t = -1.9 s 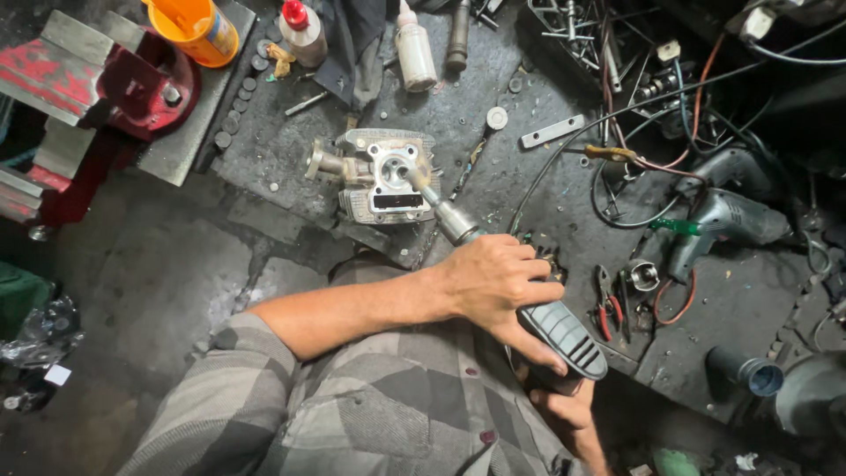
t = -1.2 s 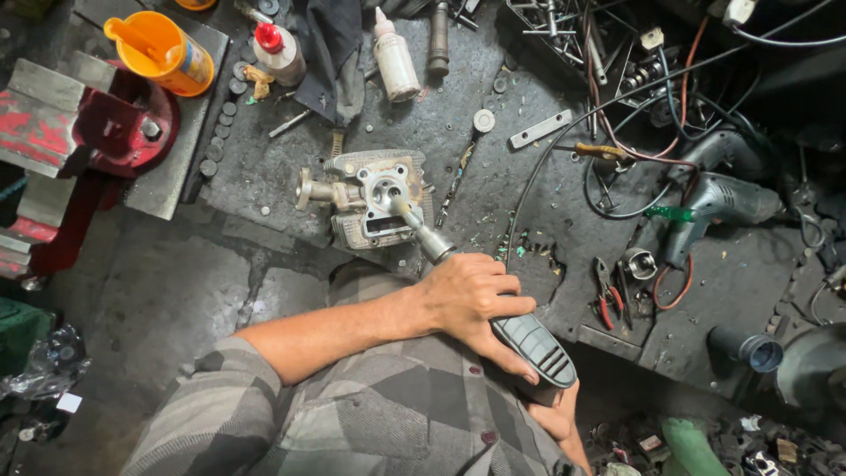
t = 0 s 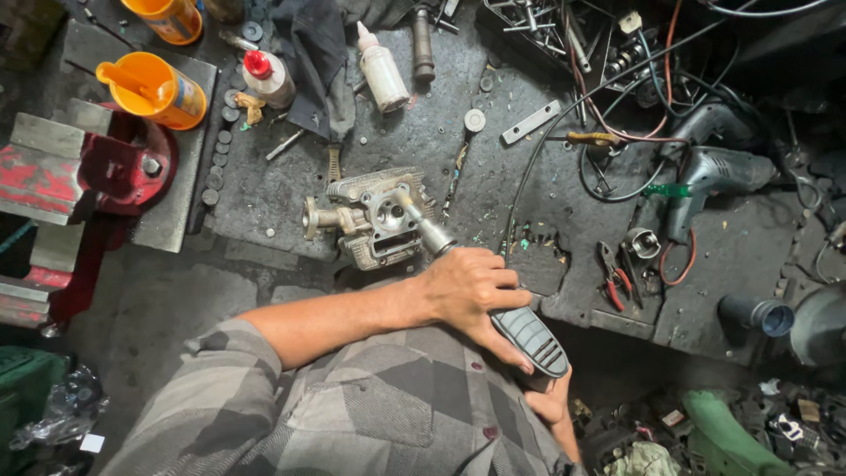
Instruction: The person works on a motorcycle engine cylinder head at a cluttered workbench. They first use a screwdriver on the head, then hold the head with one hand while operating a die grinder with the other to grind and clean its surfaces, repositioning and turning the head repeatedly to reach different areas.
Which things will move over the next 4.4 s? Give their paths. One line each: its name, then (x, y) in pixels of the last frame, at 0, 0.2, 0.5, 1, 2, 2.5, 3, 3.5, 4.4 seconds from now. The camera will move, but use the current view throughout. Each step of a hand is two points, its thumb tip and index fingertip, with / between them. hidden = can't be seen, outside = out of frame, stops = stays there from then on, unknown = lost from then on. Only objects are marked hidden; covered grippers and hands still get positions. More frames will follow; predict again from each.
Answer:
grey electric drill with brush tip: (512, 324) (508, 327) (508, 330) (511, 333) (522, 304) (522, 290) (530, 288) (536, 287) (535, 303)
left hand: (519, 365)/(511, 303) (514, 369)/(508, 305) (511, 374)/(506, 308) (516, 373)/(506, 307) (538, 346)/(516, 286) (543, 329)/(515, 274) (550, 328)/(525, 270) (558, 327)/(528, 274) (564, 347)/(535, 292)
right hand: (531, 391)/(525, 345) (527, 395)/(522, 349) (524, 400)/(520, 346) (524, 405)/(524, 354) (547, 372)/(537, 317) (545, 354)/(534, 308) (546, 352)/(532, 311) (555, 352)/(540, 317) (561, 363)/(543, 322)

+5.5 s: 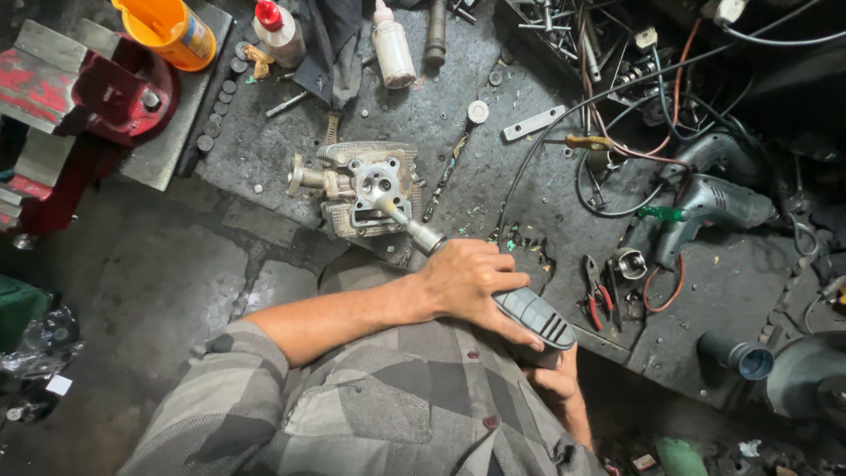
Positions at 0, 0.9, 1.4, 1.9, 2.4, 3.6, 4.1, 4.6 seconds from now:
grey electric drill with brush tip: (516, 304) (519, 302) (511, 306) (518, 307) (526, 300) (516, 304) (513, 299) (509, 285)
left hand: (530, 343)/(506, 287) (528, 346)/(510, 287) (527, 345)/(509, 287) (532, 346)/(506, 290) (536, 343)/(506, 286) (528, 345)/(491, 289) (522, 343)/(491, 285) (516, 325)/(492, 267)
right hand: (537, 373)/(529, 326) (532, 372)/(522, 335) (532, 376)/(522, 336) (535, 379)/(526, 331) (534, 377)/(534, 328) (528, 380)/(533, 329) (530, 375)/(536, 329) (517, 355)/(514, 315)

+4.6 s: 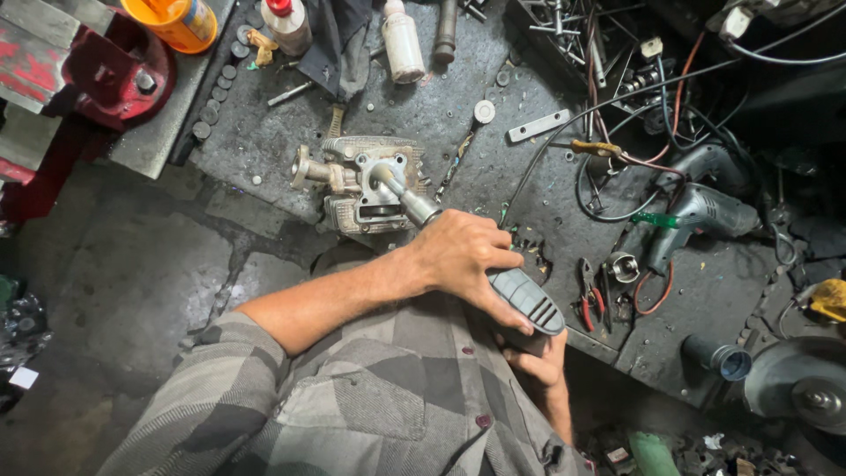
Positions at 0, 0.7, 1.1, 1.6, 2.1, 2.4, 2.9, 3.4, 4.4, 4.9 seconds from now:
grey electric drill with brush tip: (509, 286) (501, 291) (505, 306) (506, 298) (501, 288) (502, 283) (493, 275) (490, 271) (488, 276) (480, 250)
left hand: (518, 326)/(495, 267) (513, 335)/(484, 277) (519, 351)/(486, 292) (519, 342)/(493, 283) (512, 330)/(496, 269) (513, 325)/(495, 265) (504, 315)/(496, 257) (494, 310)/(494, 257) (481, 316)/(497, 258) (490, 163)/(487, 151)
right hand: (513, 354)/(511, 315) (510, 359)/(504, 320) (517, 376)/(507, 342) (519, 368)/(510, 334) (515, 359)/(507, 319) (509, 353)/(504, 315) (493, 348)/(484, 299) (484, 343)/(483, 271) (469, 342)/(487, 264) (445, 315)/(491, 260)

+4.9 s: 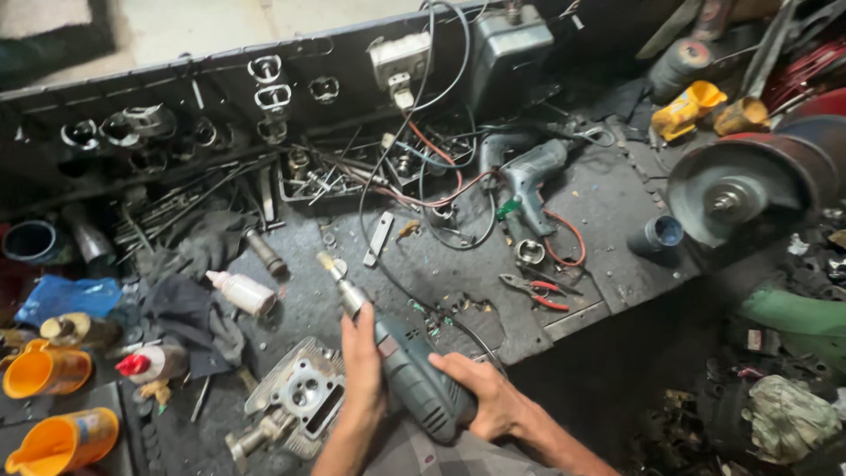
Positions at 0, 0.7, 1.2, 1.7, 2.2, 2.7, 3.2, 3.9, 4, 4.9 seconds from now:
grey electric drill with brush tip: (407, 368) (384, 375) (386, 378) (393, 363) (383, 304) (379, 308) stops
metal engine cylinder head: (296, 399) (296, 399) (296, 399) (296, 399) (296, 399) (296, 399) (295, 403) (302, 390) (302, 388) (296, 375)
left hand: (360, 304)/(357, 293) (334, 323)/(334, 338) (332, 327)/(333, 341) (358, 321)/(364, 315) (353, 358)/(352, 343) (282, 469)/(270, 468) (333, 436)/(301, 440) (293, 335)/(286, 345) (290, 333)/(284, 346) (271, 301)/(275, 313)
right hand: (451, 426)/(432, 356) (463, 416)/(402, 381) (460, 407)/(403, 370) (449, 398)/(408, 342) (437, 349)/(391, 317) (412, 362)/(385, 321) (356, 374)/(337, 346) (390, 406)/(362, 394) (388, 395)/(363, 388) (405, 355)/(406, 296)

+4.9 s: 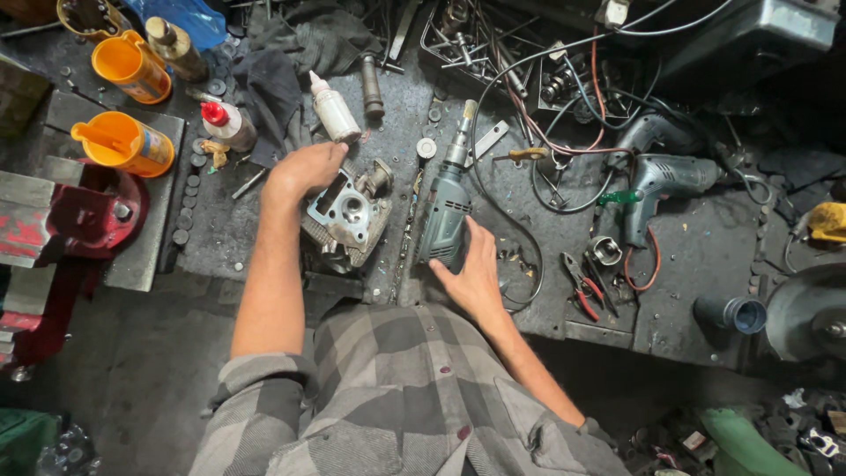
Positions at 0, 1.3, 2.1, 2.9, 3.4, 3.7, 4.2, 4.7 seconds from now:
grey electric drill with brush tip: (446, 214) (446, 214) (449, 215) (491, 310) (448, 314) (438, 325) (459, 310) (448, 320)
metal engine cylinder head: (346, 218) (359, 250) (361, 240) (355, 236) (356, 240) (358, 237) (354, 240) (350, 241)
left hand: (351, 139)/(344, 153) (354, 179)/(366, 187) (342, 180)/(334, 170) (333, 209)/(327, 188) (334, 200)/(340, 188) (333, 199)/(339, 188) (330, 200)/(334, 189) (336, 208)/(334, 190)
right hand: (434, 264)/(471, 215) (389, 225)/(391, 218) (429, 273)/(475, 222) (514, 391)/(518, 322) (473, 374)/(478, 314) (462, 377)/(472, 320) (479, 389)/(490, 320) (491, 392)/(476, 319)

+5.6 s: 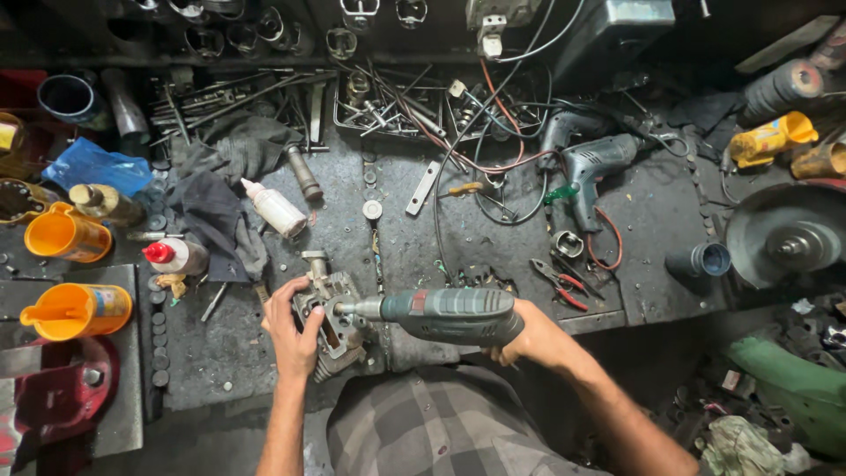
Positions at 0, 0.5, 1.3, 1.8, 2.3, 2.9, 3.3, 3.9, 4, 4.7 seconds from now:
grey electric drill with brush tip: (443, 315) (436, 305) (430, 312) (431, 311) (440, 307) (449, 313) (456, 305) (473, 293) (465, 292) (469, 306)
white squeeze bottle with pointed nozzle: (276, 209) (276, 209) (276, 209) (276, 209) (276, 209) (276, 209) (276, 209) (284, 220) (246, 215) outside
left hand: (322, 308)/(302, 284) (316, 311)/(304, 286) (319, 314)/(306, 291) (321, 313)/(307, 290) (320, 311)/(308, 289) (285, 205)/(230, 200) (286, 200)/(249, 187) (303, 195)/(247, 184) (273, 198)/(211, 187) (6, 183)/outside
right hand: (506, 359)/(479, 330) (501, 346)/(474, 305) (485, 332)/(454, 287) (482, 325)/(457, 287) (503, 338)/(469, 293) (511, 355)/(478, 310) (516, 348)/(494, 316) (514, 328)/(496, 301) (509, 323)/(491, 295) (511, 335)/(488, 298)

